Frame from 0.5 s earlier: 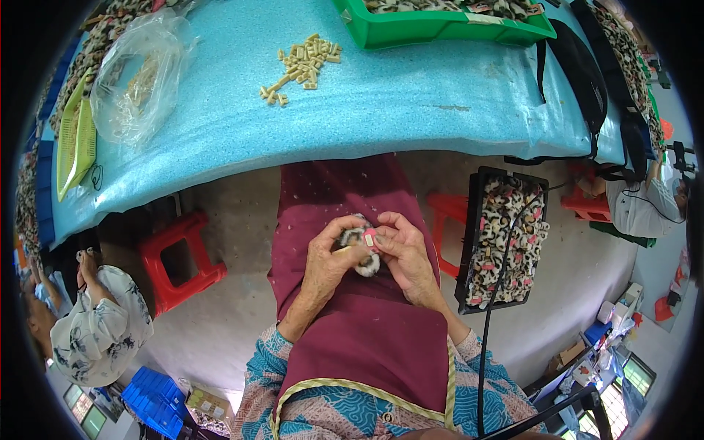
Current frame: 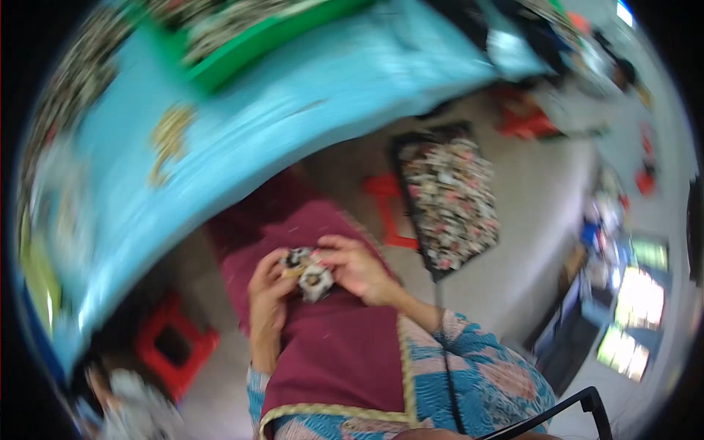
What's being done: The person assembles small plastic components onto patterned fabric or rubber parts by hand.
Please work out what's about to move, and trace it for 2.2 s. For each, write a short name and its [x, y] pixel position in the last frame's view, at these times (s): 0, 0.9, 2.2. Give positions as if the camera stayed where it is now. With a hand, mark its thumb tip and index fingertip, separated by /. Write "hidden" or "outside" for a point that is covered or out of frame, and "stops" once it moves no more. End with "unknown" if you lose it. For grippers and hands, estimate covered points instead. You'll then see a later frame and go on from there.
leopard-print plush piece with pink patch: [309, 274] [480, 230] hidden
left hand: [292, 279]/[283, 254] [284, 246]/[286, 245] [258, 249]/[260, 245]
right hand: [325, 253]/[320, 242] [474, 236]/[474, 233] outside

